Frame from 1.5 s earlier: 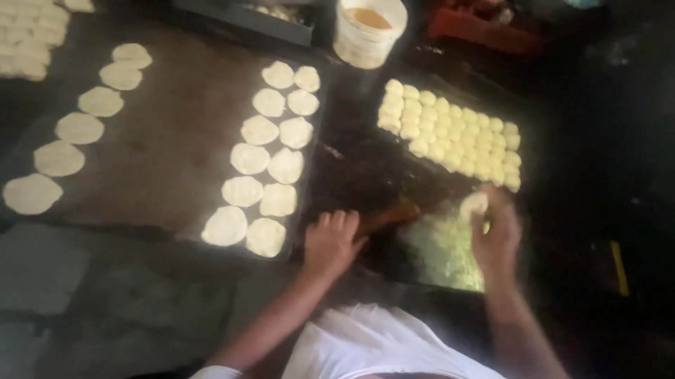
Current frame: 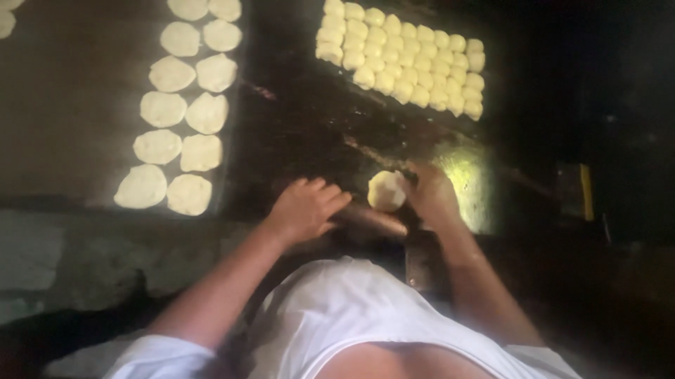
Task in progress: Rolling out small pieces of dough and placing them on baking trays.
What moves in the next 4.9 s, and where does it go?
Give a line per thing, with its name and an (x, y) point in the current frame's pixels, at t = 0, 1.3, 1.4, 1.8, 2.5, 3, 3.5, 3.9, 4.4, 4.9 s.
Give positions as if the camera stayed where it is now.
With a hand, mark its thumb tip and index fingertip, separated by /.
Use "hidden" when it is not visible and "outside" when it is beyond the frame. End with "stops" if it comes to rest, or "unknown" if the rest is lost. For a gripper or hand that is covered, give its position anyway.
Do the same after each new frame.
dark wooden rolling pin: (361, 215) hidden hidden (299, 207) (279, 171) (344, 187) (350, 201) (335, 226) hidden hidden
small pale dough piece: (386, 191) (177, 223) (170, 218) (52, 182) stops
small pale dough piece: (364, 78) hidden hidden hidden (358, 194) (351, 197) (364, 179) (365, 179) (390, 163) (378, 161)
left hand: (334, 229)/(345, 195) (236, 227)/(233, 208) (245, 223)/(245, 204) (276, 224)/(275, 192) (269, 196)/(247, 173) (319, 187)/(310, 161) (318, 217)/(329, 185) (309, 235)/(321, 205) (304, 232)/(304, 194) (292, 216)/(278, 180)
right hand: (401, 182)/(408, 168) (77, 232)/(87, 225) (81, 216)/(80, 204) (308, 79)/(298, 56) (335, 225)/(345, 194) (407, 170)/(407, 169) (403, 183)/(401, 178) (373, 177)/(373, 165) (405, 160)/(403, 154) (395, 159)/(395, 153)

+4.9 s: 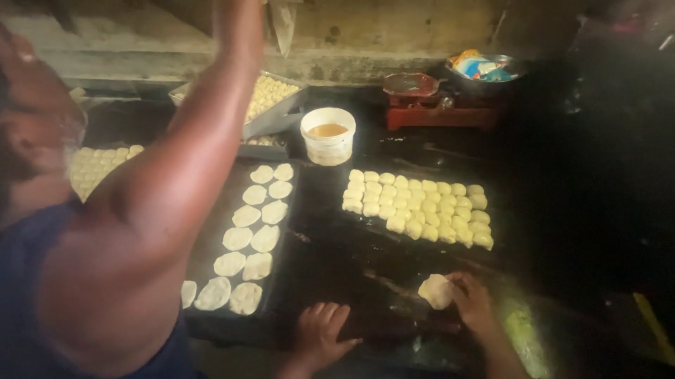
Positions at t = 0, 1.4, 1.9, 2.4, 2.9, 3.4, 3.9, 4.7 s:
dark wooden rolling pin: hidden (382, 330) hidden hidden hidden hidden (391, 319) hidden
small pale dough piece: (436, 291) (361, 252) (211, 291) (227, 298) (211, 282) (202, 293) (202, 270) (202, 270)
small pale dough piece: (352, 205) (352, 205) (352, 205) (352, 205) (352, 205) (352, 205) (352, 205) (373, 204)
left hand: (360, 344)/(346, 308) (363, 343)/(355, 315) (370, 338)/(377, 318) (379, 344)/(386, 331) (386, 331)/(392, 316) (385, 344)/(388, 326) (367, 329)/(363, 318) (362, 321)/(364, 306)
right hand: (450, 285)/(449, 279) (371, 239)/(365, 231) (217, 268)/(211, 268) (227, 294)/(227, 284) (210, 267)/(211, 260) (213, 298)/(206, 285) (252, 338)/(249, 326) (378, 204)/(379, 202)

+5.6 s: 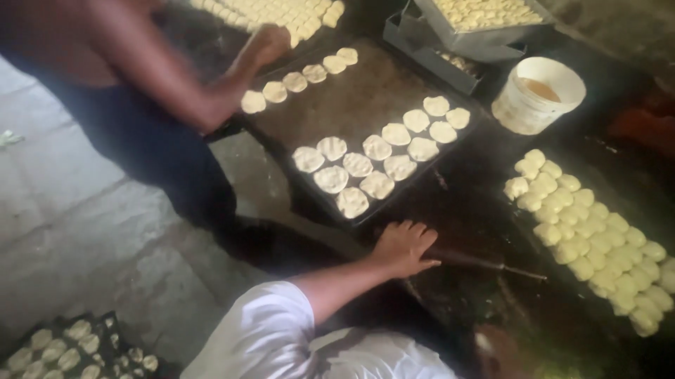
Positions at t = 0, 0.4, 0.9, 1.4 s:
dark wooden rolling pin: (448, 256) (449, 252) (468, 269) (512, 306)
small pale dough piece: (484, 343) (501, 322) (503, 321) (512, 319)
left hand: (436, 263)/(429, 237) (436, 258)/(424, 234) (449, 274)/(446, 244) (495, 287)/(488, 264)
right hand: (478, 343)/(481, 327) (489, 329)/(506, 297) (528, 341)/(533, 337) (614, 344)/(603, 338)

